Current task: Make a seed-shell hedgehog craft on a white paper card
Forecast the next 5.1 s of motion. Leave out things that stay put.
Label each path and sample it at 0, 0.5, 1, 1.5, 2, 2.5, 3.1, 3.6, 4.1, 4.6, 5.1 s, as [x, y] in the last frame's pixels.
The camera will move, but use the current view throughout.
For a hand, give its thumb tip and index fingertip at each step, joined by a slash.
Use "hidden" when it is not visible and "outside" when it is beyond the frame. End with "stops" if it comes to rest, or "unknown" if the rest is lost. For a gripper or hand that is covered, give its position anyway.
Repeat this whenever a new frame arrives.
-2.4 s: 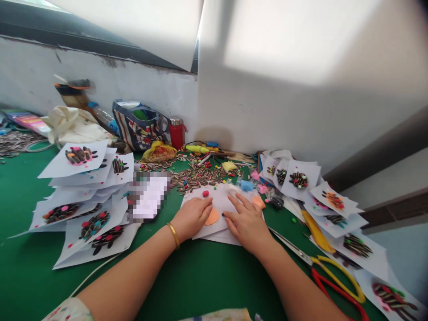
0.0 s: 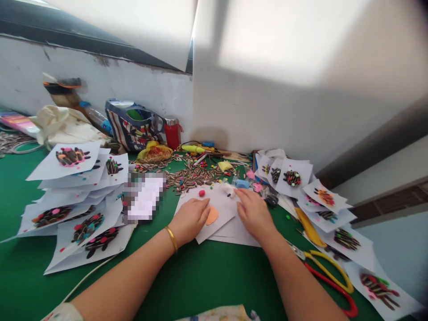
small black clay piece: [229, 195] [231, 208] [228, 208] [223, 208] [223, 208] [223, 208] [224, 209] [227, 211] [227, 211] hidden hidden
pink sculpting tool: hidden hidden hidden [240, 206] [238, 201] [229, 210] [228, 213] [239, 206] stops
left hand: [210, 209]/[211, 202] [210, 209]/[211, 202] [210, 209]/[211, 202] [210, 210]/[211, 203] [210, 209]/[211, 202] [210, 209]/[211, 202] [211, 209]/[211, 202] [210, 210]/[211, 204] [210, 211]/[213, 202] [217, 216]/[219, 216] [208, 209]/[208, 211]
right hand: [239, 203]/[234, 191] [238, 206]/[233, 203] [226, 209]/[223, 208] [243, 207]/[246, 209] [242, 202]/[241, 204] [233, 212]/[228, 210] [233, 214]/[231, 215] [245, 209]/[239, 204] [229, 211]/[226, 210] [219, 218]/[216, 217] [221, 218]/[219, 219]

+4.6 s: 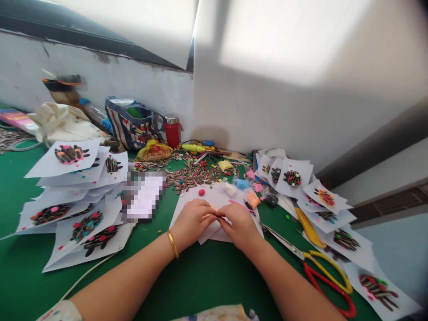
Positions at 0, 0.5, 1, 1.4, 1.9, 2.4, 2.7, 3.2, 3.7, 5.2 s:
left hand: [216, 216]/[219, 216] [208, 208]/[208, 210] [208, 209]/[208, 212] [208, 209]/[208, 211] [209, 209]/[208, 211] [209, 208]/[212, 206] [218, 213]/[217, 214] [204, 207]/[211, 203] [207, 210]/[211, 208] [207, 210]/[211, 208]
right hand: [219, 217]/[216, 217] [221, 217]/[219, 218] [223, 224]/[218, 218] [230, 230]/[218, 221] [233, 231]/[218, 218] [227, 219]/[219, 210] [217, 220]/[216, 216] [216, 223]/[217, 224] [215, 225]/[215, 225] [222, 232]/[212, 227]

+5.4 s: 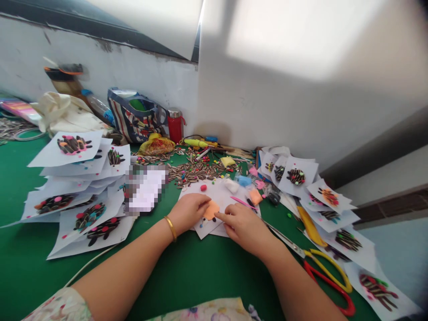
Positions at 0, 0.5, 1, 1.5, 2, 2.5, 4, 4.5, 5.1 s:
pink sculpting tool: [243, 202] [243, 202] hidden hidden hidden hidden [238, 196] [227, 209] [228, 211]
left hand: [208, 205]/[212, 205] [209, 205]/[212, 204] [210, 208]/[214, 204] [210, 209]/[213, 207] [210, 210]/[213, 207] [217, 216]/[222, 212] [217, 217]/[223, 211] [218, 218]/[223, 211] [217, 213]/[222, 206]
right hand: [227, 224]/[215, 217] [230, 223]/[217, 211] [232, 220]/[220, 208] [231, 221]/[218, 208] [232, 218]/[219, 203] [232, 218]/[219, 206] [244, 201]/[239, 199] [232, 210]/[227, 210] [234, 211]/[231, 213]

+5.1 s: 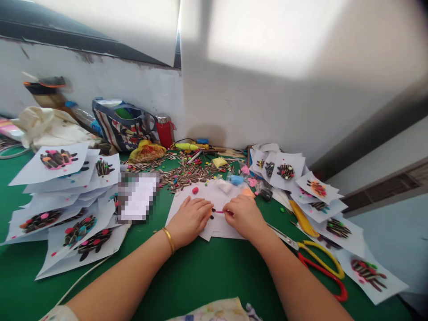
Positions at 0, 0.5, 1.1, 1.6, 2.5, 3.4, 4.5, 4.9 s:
pink sculpting tool: [221, 212] [219, 212] [219, 217] [218, 221] [220, 219] [220, 218] [221, 211] [221, 211]
right hand: [227, 211]/[224, 214] [224, 212]/[225, 214] [223, 217]/[222, 219] [224, 220]/[222, 221] [225, 220]/[223, 222] [227, 218]/[225, 221] [228, 211]/[226, 212] [228, 212]/[226, 213]

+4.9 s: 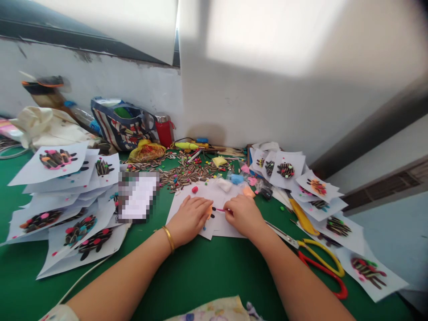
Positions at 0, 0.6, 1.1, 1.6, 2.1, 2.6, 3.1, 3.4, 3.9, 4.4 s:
small black clay piece: [214, 209] [214, 209] [214, 209] [214, 209] [214, 210] [215, 216] stops
pink sculpting tool: [221, 210] [227, 203] hidden hidden hidden hidden hidden hidden hidden hidden
left hand: [208, 214]/[215, 204] [208, 214]/[215, 204] [202, 206]/[210, 197] [193, 201]/[200, 200] [205, 211]/[201, 204] [209, 233]/[209, 197] [200, 206]/[199, 193] [204, 190]/[207, 185] [207, 189]/[206, 186] [189, 220]/[186, 203]
right hand: [228, 211]/[226, 212] [233, 205]/[230, 205] [222, 215]/[218, 212] [222, 211]/[217, 210] [227, 212]/[215, 198] [226, 212]/[215, 200] [227, 213]/[221, 209] stops

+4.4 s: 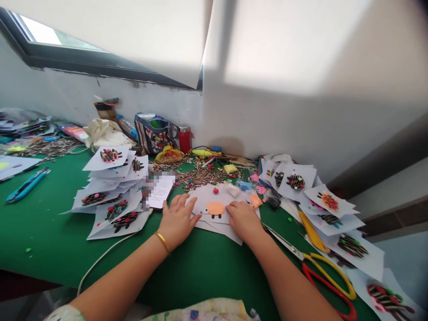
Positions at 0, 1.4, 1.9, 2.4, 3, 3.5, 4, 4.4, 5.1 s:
left hand: [199, 213]/[197, 199] [206, 194]/[203, 182] [199, 192]/[195, 181] [194, 196]/[189, 184] [200, 199]/[196, 187] [192, 193]/[187, 182] [194, 192]/[191, 184] [196, 183]/[194, 182] [205, 178]/[203, 178]

